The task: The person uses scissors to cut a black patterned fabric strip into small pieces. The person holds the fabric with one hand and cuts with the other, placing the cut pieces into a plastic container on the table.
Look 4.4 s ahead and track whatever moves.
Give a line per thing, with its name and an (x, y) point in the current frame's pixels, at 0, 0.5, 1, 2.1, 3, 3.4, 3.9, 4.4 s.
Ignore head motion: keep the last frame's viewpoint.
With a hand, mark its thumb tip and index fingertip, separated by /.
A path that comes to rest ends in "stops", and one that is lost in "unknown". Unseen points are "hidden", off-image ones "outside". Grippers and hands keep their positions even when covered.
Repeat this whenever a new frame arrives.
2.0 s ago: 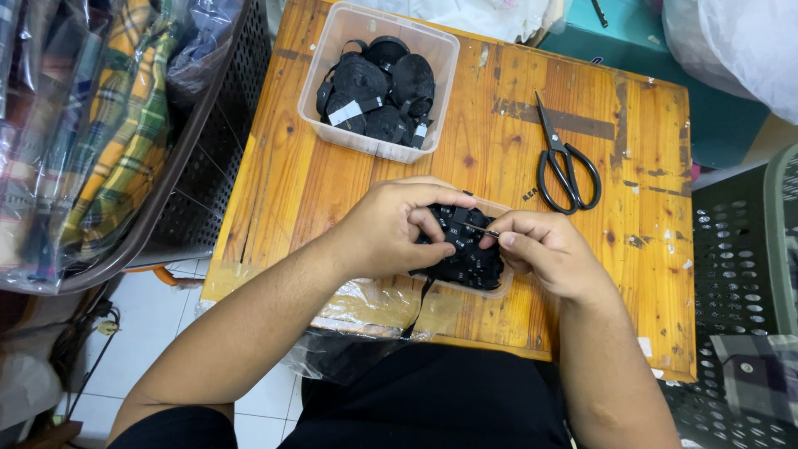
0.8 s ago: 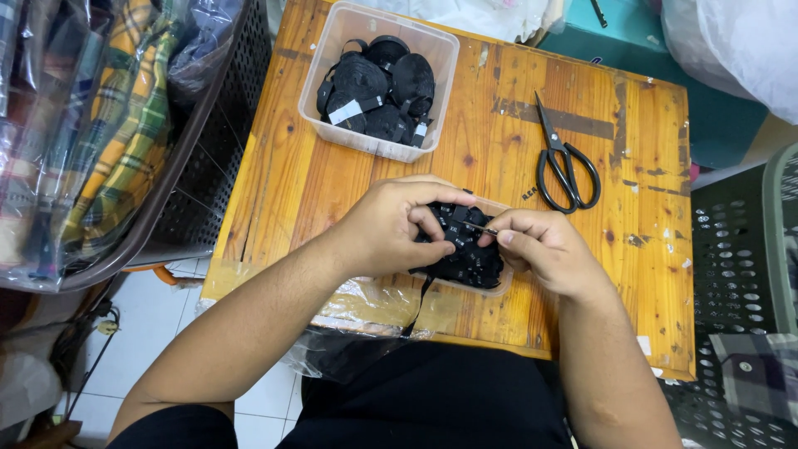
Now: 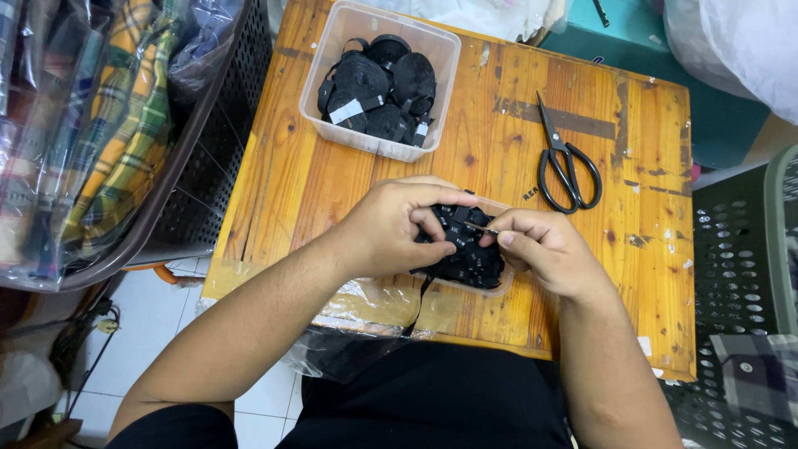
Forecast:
small black thread snips: (486, 229) (487, 229) (487, 228) (486, 228) (488, 234) (506, 219) (508, 214) (513, 238)
left hand: (448, 244)/(475, 202) (452, 244)/(476, 201) (449, 244)/(477, 201) (448, 249)/(479, 204) (459, 247)/(477, 175) (464, 255)/(474, 181) (469, 243)/(482, 231) (453, 231)/(469, 201)
right hand: (502, 237)/(482, 247) (501, 237)/(482, 244) (500, 237)/(484, 244) (503, 233)/(485, 245) (463, 243)/(467, 236) (480, 223)/(485, 220) (483, 214)/(487, 211) (526, 243)/(498, 251)

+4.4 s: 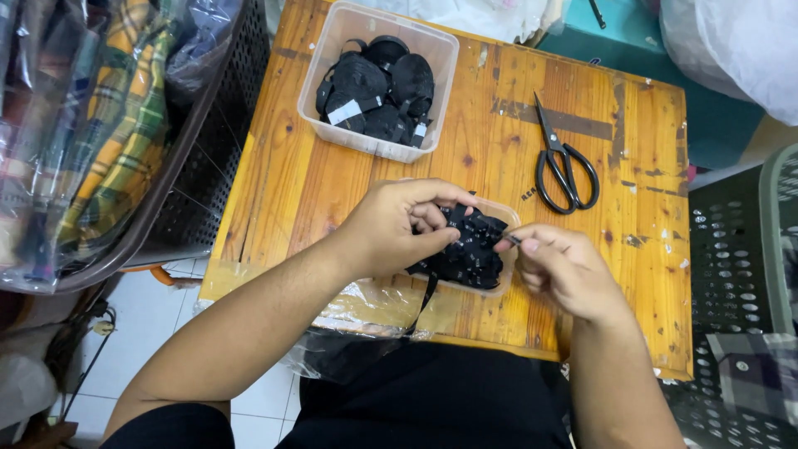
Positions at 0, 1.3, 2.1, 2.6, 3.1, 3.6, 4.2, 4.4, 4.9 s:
small black thread snips: (511, 238) (492, 243) stops
left hand: (451, 232)/(468, 201) (458, 251)/(479, 220) (459, 251)/(480, 220) stops
right hand: (525, 243)/(496, 251) (507, 247)/(486, 256) (507, 248)/(485, 257) stops

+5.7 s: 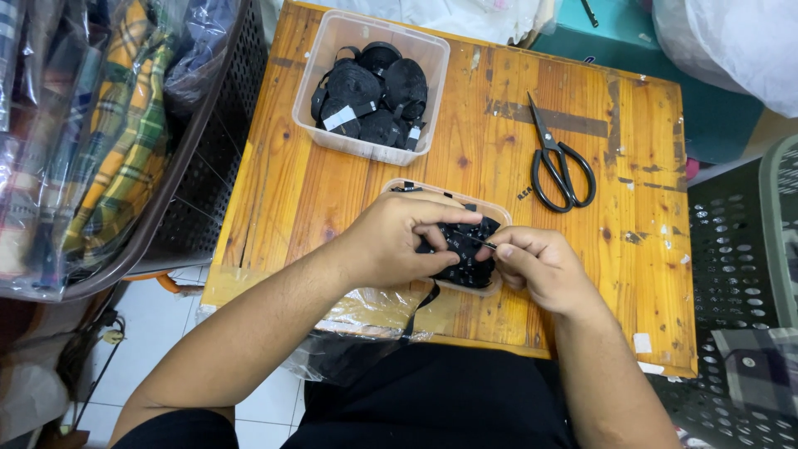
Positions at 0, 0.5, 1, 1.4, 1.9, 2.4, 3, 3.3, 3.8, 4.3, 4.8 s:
small black thread snips: (486, 243) (488, 243) (488, 243) (486, 242) (489, 238) (535, 232) (542, 203) (550, 197) (538, 220) (529, 214) (526, 203)
black patterned fabric strip: (434, 292) (429, 290) (430, 289) (430, 290) (432, 292) (428, 287) (435, 286) (437, 284) (423, 286) stops
left hand: (451, 255)/(475, 222) (449, 253)/(473, 220) (447, 255)/(473, 220) (447, 256)/(473, 219) (441, 247)/(469, 207) (455, 241)/(473, 197) (461, 254)/(452, 245) (464, 249)/(472, 242) (449, 239)/(464, 205) (447, 235)/(456, 204) (442, 222)/(457, 183)
right hand: (501, 249)/(482, 258) (505, 250)/(483, 258) (504, 249)/(483, 257) (502, 251)/(483, 259) (509, 249)/(489, 255) (490, 242)/(516, 247) (472, 222)/(515, 230) (475, 218)/(523, 226) (494, 243)/(522, 252) (478, 240)/(512, 239) (460, 238)/(504, 237)

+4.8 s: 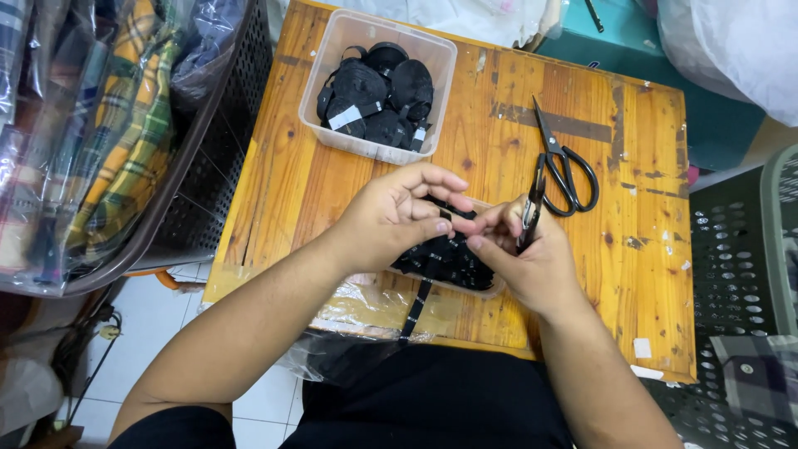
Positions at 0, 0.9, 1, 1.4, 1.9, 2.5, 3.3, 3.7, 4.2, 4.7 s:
small black thread snips: (532, 207) (539, 200) (544, 199) (544, 194) (520, 230) (539, 223) (564, 203) (611, 183) (561, 214) (535, 201)
black patterned fabric strip: (424, 289) (424, 288) (426, 289) (422, 288) (425, 287) (421, 288) (404, 292) (492, 226) (385, 290) (476, 333)
left hand: (448, 224)/(464, 186) (462, 244)/(459, 221) (467, 247)/(468, 227) (457, 250)/(475, 212) (456, 250)/(474, 205) (455, 251)/(475, 190) (461, 244)/(476, 213) (432, 297)/(443, 297) (355, 338)/(344, 329) (481, 243)/(475, 217)
right hand: (465, 240)/(509, 240) (470, 223)/(514, 227) (476, 220)/(520, 224) (542, 205)/(530, 241) (536, 242)/(505, 251) (500, 243)/(521, 244) (488, 215)/(540, 227) (535, 187)/(578, 206) (500, 233)/(537, 234) (477, 225)/(521, 223)

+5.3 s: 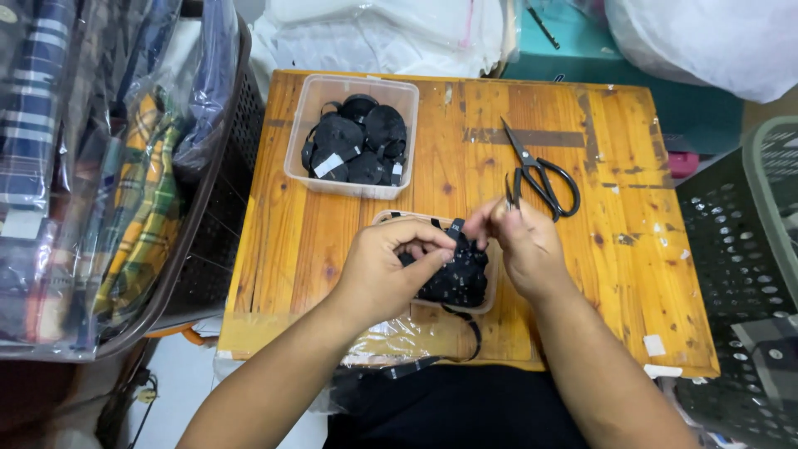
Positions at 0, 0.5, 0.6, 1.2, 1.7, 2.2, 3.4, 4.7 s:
small black thread snips: (512, 195) (483, 224) (478, 227) (524, 200) (531, 202) (515, 217) (512, 223) (508, 217)
black patterned fabric strip: (475, 328) (456, 323) (451, 322) (448, 322) (445, 323) (440, 320) (435, 307) (450, 299)
left hand: (452, 254)/(454, 243) (436, 222)/(440, 198) (435, 224)/(437, 200) (428, 226)/(424, 178) (434, 233)/(441, 194) (431, 228)/(444, 196) (433, 219)/(424, 191) (432, 208)/(435, 200)
right hand: (512, 206)/(495, 231) (494, 226)/(464, 222) (492, 230)/(470, 228) (540, 197)/(504, 197) (498, 213)/(510, 216) (466, 240)/(498, 234) (458, 250)/(493, 240) (451, 247)/(489, 237)

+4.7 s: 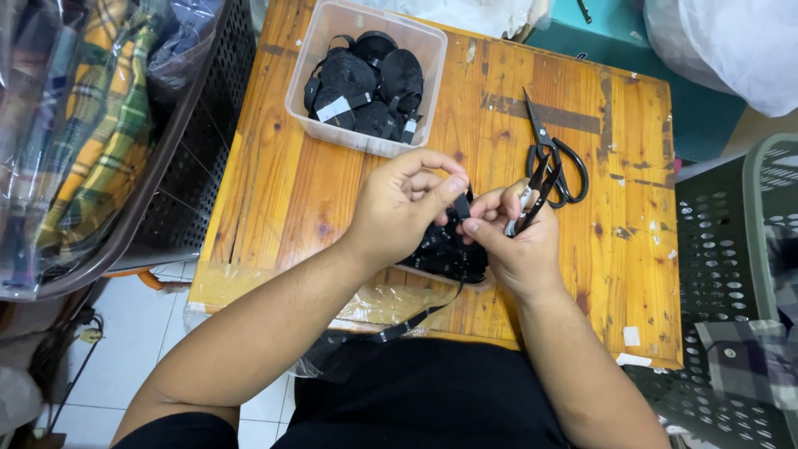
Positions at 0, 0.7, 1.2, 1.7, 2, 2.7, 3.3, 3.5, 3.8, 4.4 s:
small black thread snips: (535, 197) (531, 205) (509, 209) (499, 214) (496, 216) (487, 217) stops
left hand: (460, 176)/(462, 167) (456, 205)/(469, 170) (461, 213)/(473, 181) (454, 222)/(474, 188) (461, 220)/(475, 194) (462, 224)/(480, 197) stops
right hand: (466, 221)/(509, 215) (555, 201)/(520, 216) (526, 212)/(504, 214) (513, 219)/(493, 217) (510, 221)/(489, 219) (502, 220)/(486, 220) stops

